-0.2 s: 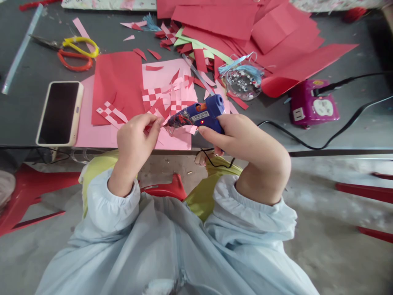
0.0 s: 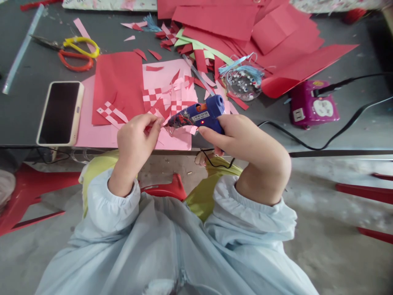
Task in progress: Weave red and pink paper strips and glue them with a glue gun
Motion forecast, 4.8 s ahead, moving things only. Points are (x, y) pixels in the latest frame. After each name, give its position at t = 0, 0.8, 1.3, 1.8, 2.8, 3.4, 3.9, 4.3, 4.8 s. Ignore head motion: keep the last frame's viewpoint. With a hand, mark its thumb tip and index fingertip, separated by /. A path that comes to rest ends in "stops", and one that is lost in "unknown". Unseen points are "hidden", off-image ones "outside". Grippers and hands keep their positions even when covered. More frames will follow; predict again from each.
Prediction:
blue hot glue gun: (203, 115) (208, 115) (204, 115) (217, 120) (237, 107) (237, 108) (235, 108) (231, 109) (228, 111)
left hand: (161, 120)/(160, 125) (161, 120)/(160, 126) (161, 120)/(159, 125) (159, 122)/(158, 127) (156, 133)/(165, 134) (164, 139)/(167, 137) (159, 144)/(169, 139) (156, 146)/(172, 141) (155, 138)/(166, 131)
right hand: (195, 132)/(216, 141) (201, 133)/(221, 144) (197, 133)/(218, 141) (207, 138)/(231, 148) (223, 127)/(237, 139) (224, 128)/(235, 140) (221, 128)/(231, 139) (219, 129)/(230, 138) (216, 130)/(233, 139)

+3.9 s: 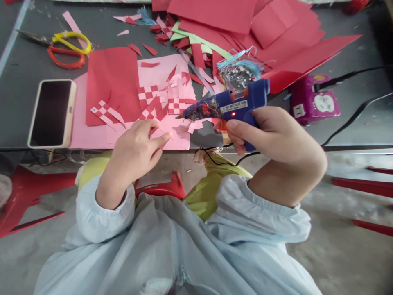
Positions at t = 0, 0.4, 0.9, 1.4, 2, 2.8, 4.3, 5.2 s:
blue hot glue gun: (234, 106) (230, 107) (227, 109) (226, 110) (224, 110) (229, 107) stops
left hand: (157, 144)/(167, 138) (154, 146)/(169, 140) (152, 138)/(163, 130) (159, 138)/(163, 134) (155, 146)/(171, 141) (170, 155)/(175, 136) (168, 159)/(174, 131) (152, 129)/(144, 114)

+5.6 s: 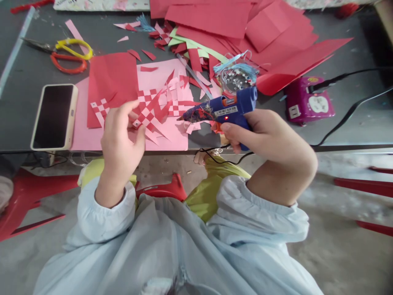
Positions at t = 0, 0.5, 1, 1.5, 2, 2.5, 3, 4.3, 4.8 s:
blue hot glue gun: (226, 111) (238, 106) (237, 106) (231, 108) (231, 108) (233, 107) (232, 114) (239, 114) (237, 118)
red and pink woven paper fish: (146, 116) (149, 128) (157, 125) (155, 123) (155, 118) (157, 122) (159, 123) (160, 121) (161, 119)
left hand: (144, 124)/(137, 104) (146, 120)/(135, 105) (150, 135)/(151, 129) (148, 150)/(142, 151) (154, 139)/(149, 146) (168, 139)/(160, 148) (174, 138)/(148, 149) (171, 142)/(169, 148) (176, 145)/(170, 145)
right hand: (218, 128)/(231, 138) (230, 126)/(237, 138) (230, 126)/(236, 138) (223, 128)/(236, 139) (221, 127)/(235, 139) (225, 128)/(236, 138) (224, 134)/(238, 143) (231, 134)/(242, 144) (231, 137)/(241, 145)

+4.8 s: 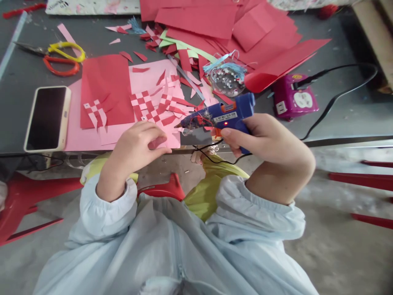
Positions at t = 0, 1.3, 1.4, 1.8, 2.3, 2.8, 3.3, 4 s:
blue hot glue gun: (224, 116) (224, 118) (224, 118) (225, 116) (220, 113) (215, 111) (215, 107) (217, 100)
red and pink woven paper fish: (153, 119) (152, 120) (152, 120) (153, 119) (154, 122) (152, 121) (152, 122) (143, 120)
left hand: (169, 144)/(163, 144) (167, 143)/(168, 145) (167, 144)/(169, 146) (156, 138)/(163, 136) (149, 145)/(156, 149) (152, 146)/(157, 147) (165, 140)/(166, 140) (141, 136)/(142, 139)
right hand: (219, 133)/(229, 141) (216, 137)/(231, 145) (217, 136)/(229, 144) (217, 135)/(232, 143) (211, 132)/(223, 140) (207, 131)/(212, 138) (205, 127)/(215, 136) (205, 121)/(217, 132)

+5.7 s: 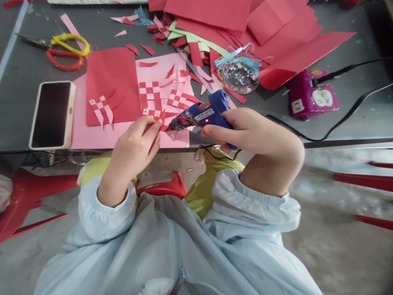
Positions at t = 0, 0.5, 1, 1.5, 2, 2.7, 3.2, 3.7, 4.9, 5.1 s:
blue hot glue gun: (206, 114) (205, 113) (204, 115) (207, 116) (209, 115) (206, 115) (209, 114) (204, 114) (252, 99) (250, 99)
right hand: (198, 132)/(224, 137) (198, 131)/(221, 138) (194, 134)/(221, 141) (200, 134)/(219, 142) (200, 133)/(223, 141) (200, 134)/(219, 142) (200, 133)/(223, 142) (201, 133)/(221, 140) (237, 122)/(255, 135) (235, 123)/(255, 136)

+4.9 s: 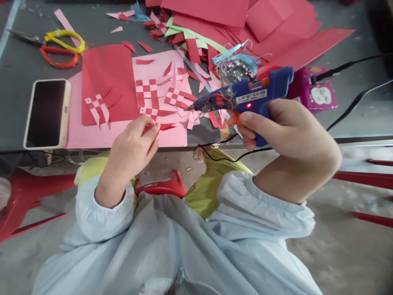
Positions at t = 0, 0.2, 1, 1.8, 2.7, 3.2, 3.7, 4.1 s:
blue hot glue gun: (250, 97) (248, 97) (245, 99) (245, 100) (244, 100) stops
left hand: (157, 137)/(162, 131) (158, 138)/(161, 132) (160, 139)/(162, 127) (152, 130)/(155, 132) (160, 136)/(162, 130) (156, 135)/(162, 121) (157, 137)/(162, 135) (150, 130)/(156, 123)
right hand: (235, 121)/(253, 134) (233, 122)/(252, 135) (229, 123)/(250, 138) (230, 122)/(246, 135) (230, 123)/(242, 135) (227, 123)/(241, 135) (228, 124)/(244, 136) (228, 125)/(244, 136)

